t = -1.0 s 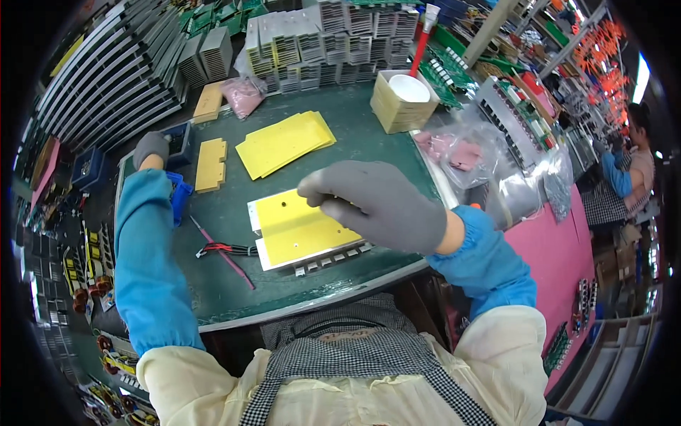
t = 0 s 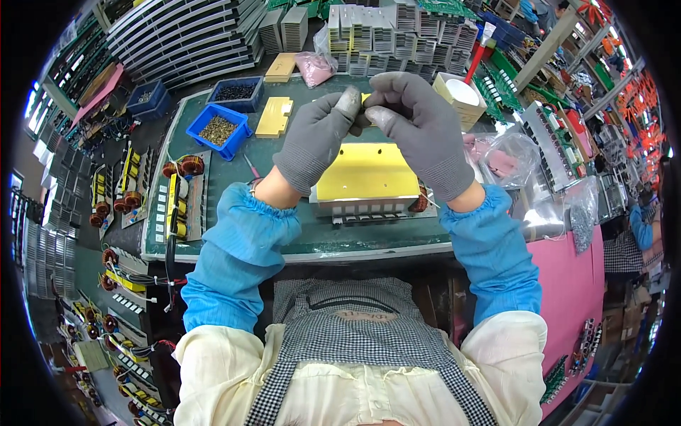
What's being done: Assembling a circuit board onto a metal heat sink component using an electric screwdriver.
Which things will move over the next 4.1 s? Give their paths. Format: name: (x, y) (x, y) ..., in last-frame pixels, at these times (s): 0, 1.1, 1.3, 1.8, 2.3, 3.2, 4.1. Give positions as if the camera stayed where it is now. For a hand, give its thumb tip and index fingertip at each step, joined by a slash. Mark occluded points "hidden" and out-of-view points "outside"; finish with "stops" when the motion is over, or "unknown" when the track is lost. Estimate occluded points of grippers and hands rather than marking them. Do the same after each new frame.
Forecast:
left hand: (354, 88)/(369, 107) (331, 224)/(302, 127) (331, 225)/(302, 128) (329, 227)/(305, 129) (328, 227)/(305, 129) (328, 226)/(305, 130) (323, 230)/(302, 137)
right hand: (375, 113)/(374, 88) (343, 191)/(342, 174) (347, 191)/(347, 175) (400, 180)/(399, 169) (389, 180)/(389, 171) (403, 182)/(392, 172) (465, 15)/(450, 28)

